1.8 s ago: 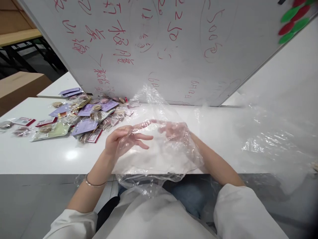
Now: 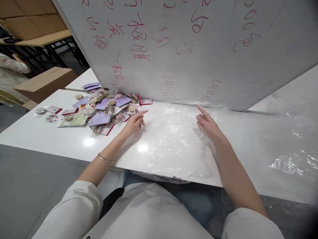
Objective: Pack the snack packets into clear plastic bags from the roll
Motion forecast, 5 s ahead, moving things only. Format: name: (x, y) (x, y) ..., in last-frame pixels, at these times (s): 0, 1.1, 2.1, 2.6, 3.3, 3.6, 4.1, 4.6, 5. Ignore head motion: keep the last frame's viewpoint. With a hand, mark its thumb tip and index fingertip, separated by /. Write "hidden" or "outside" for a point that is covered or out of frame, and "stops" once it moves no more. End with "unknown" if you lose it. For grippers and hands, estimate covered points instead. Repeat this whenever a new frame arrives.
bunch of small clear snack packets: hidden (130, 109) (133, 105) (180, 141) (173, 140) stops
left hand: (144, 116)/(147, 111) (128, 118)/(122, 111) (136, 111)/(130, 101) (184, 153)/(189, 135) (135, 145)/(142, 137) (135, 140)/(145, 140) (140, 139)/(147, 139) (145, 143)/(148, 143) (153, 125)/(151, 130)
right hand: (196, 117)/(195, 107) (166, 136)/(167, 123) (167, 134)/(168, 122) (193, 117)/(185, 110) (205, 165)/(198, 145) (201, 153)/(198, 153) (206, 154)/(198, 146) (203, 143)/(200, 144) (205, 147)/(196, 139)

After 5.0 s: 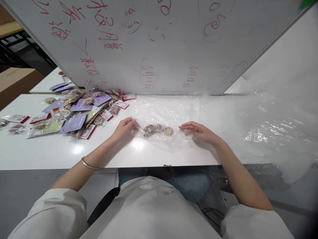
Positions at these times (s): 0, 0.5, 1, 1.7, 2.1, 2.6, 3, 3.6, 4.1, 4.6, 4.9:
clear plastic bag: (161, 126) (161, 123) (161, 122) (159, 123) (160, 124) (157, 131) (158, 131) (157, 126) (157, 124) (148, 128) (156, 127)
bunch of small clear snack packets: (158, 130) (158, 127) (158, 127) (158, 125) (158, 126) (155, 132) (156, 130) (159, 125) (157, 124) (149, 127) (151, 127)
left hand: (138, 119)/(137, 125) (135, 117)/(130, 127) (134, 141)/(142, 126) (132, 122)/(133, 119) (134, 138)/(139, 130) (128, 126)/(129, 122) (130, 131)/(134, 128) (152, 130)/(156, 120) (144, 140)/(155, 134) (134, 133)/(144, 126) (153, 121)/(158, 117)
right hand: (189, 132)/(181, 127) (185, 120)/(190, 132) (190, 138)/(179, 125) (186, 123)/(186, 123) (187, 135)/(179, 129) (182, 127)/(186, 123) (184, 129)/(180, 131) (179, 129)/(187, 123) (184, 117)/(190, 112) (159, 137)/(155, 123) (159, 133)/(156, 127)

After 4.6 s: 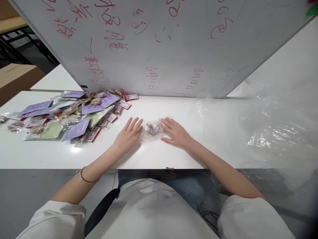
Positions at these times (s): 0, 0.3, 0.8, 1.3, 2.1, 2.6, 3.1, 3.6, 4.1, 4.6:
clear plastic bag: (153, 130) (161, 129) (170, 122) (167, 126) (280, 69) (242, 89) (242, 89) (242, 89) hidden hidden
bunch of small clear snack packets: (153, 129) (156, 128) (161, 127) (167, 126) (280, 69) (242, 89) (242, 89) (242, 89) hidden hidden
clear plastic bag: (201, 112) (201, 112) (201, 112) (201, 112) (201, 112) (201, 117) (167, 114) (160, 129) (164, 140) (171, 133)
left hand: (136, 134)/(147, 127) (156, 123)/(162, 118) (162, 134)/(170, 126) (167, 123)/(164, 122) (159, 116)/(162, 119) (163, 122)/(164, 123) (154, 111)/(154, 111) (151, 109)/(149, 111) (162, 122)/(156, 115) (170, 137)/(162, 113)
right hand: (162, 139)/(158, 125) (162, 135)/(159, 128) (169, 127)/(166, 122) (164, 134)/(162, 122) (248, 82)/(247, 87) (196, 108)/(197, 106) (161, 124)/(156, 127) (181, 108)/(171, 111) (171, 126)/(161, 114) (173, 111)/(182, 115)

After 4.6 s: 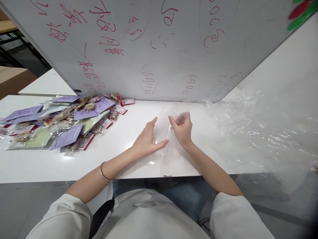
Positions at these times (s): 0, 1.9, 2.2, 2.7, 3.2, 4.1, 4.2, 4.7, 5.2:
clear plastic bag: (168, 141) (156, 139) (154, 144) (157, 144) stops
purple snack packet: (103, 104) (103, 104) (103, 104) (103, 104) (105, 102) (163, 118) (170, 114) (163, 119) (160, 137)
green and silver snack packet: hidden hidden hidden hidden hidden (158, 141) (155, 141) (156, 137) (146, 142)
left hand: (167, 143)/(159, 119) (178, 77)/(188, 73) (162, 145)/(167, 136) (136, 120)/(137, 115) (105, 110)/(105, 105) (154, 118)/(154, 127) (150, 118)/(153, 123) (145, 133)/(142, 124) (122, 151)/(129, 142)
right hand: (170, 117)/(179, 121) (176, 112)/(175, 118) (179, 110)/(179, 112) (162, 123)/(163, 114) (163, 122)/(163, 114) (171, 116)/(171, 119) (176, 110)/(178, 114) (170, 118)/(172, 119) (186, 141)/(183, 136)

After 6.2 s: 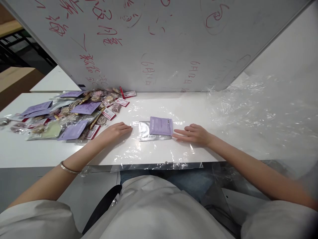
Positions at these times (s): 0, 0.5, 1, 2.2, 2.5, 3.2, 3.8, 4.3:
clear plastic bag: (157, 134) (156, 124) (158, 119) (158, 120) (157, 118) (157, 126) (155, 134) (155, 137)
purple snack packet: (161, 126) (163, 123) (163, 120) (161, 123) (173, 118) (172, 130) (170, 136) (170, 137)
green and silver snack packet: (148, 132) (148, 130) (148, 125) (152, 125) (155, 119) (155, 129) (152, 136) (151, 137)
left hand: (129, 133)/(134, 132) (115, 124)/(130, 129) (135, 118)/(131, 124) (129, 124)/(132, 125) (133, 116)/(134, 118) (136, 122)/(132, 121) (130, 131)/(126, 133) (130, 148)/(136, 130)
right hand: (179, 139)/(173, 137) (177, 119)/(176, 127) (182, 121)/(185, 128) (186, 123)/(181, 129) (186, 113)/(183, 118) (184, 123)/(190, 129) (180, 127)/(186, 131) (183, 155)/(175, 136)

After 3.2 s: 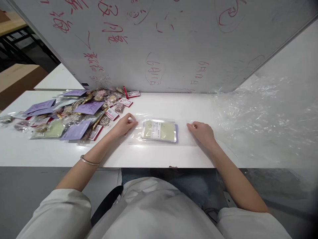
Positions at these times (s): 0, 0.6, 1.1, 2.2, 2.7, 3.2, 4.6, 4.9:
clear plastic bag: (161, 129) (160, 137) (160, 140) (162, 132) (157, 133) (158, 131) (169, 130) (168, 131)
purple snack packet: (176, 133) (174, 139) (174, 140) (166, 131) (160, 134) (159, 132) (170, 130) (171, 130)
green and silver snack packet: (159, 131) (156, 138) (155, 139) (149, 135) (149, 135) (146, 132) hidden hidden
left hand: (139, 123)/(135, 122) (133, 133)/(129, 135) (132, 150)/(139, 132) (141, 133)/(143, 122) (144, 149)/(147, 132) (132, 131)/(143, 120) (158, 143)/(166, 135) (159, 145)/(168, 136)
right hand: (189, 125)/(195, 132) (185, 130)/(191, 135) (188, 159)/(180, 139) (190, 121)/(193, 113) (156, 148)/(153, 128) (155, 144)/(153, 126) (196, 145)/(189, 144) (181, 124)/(177, 121)

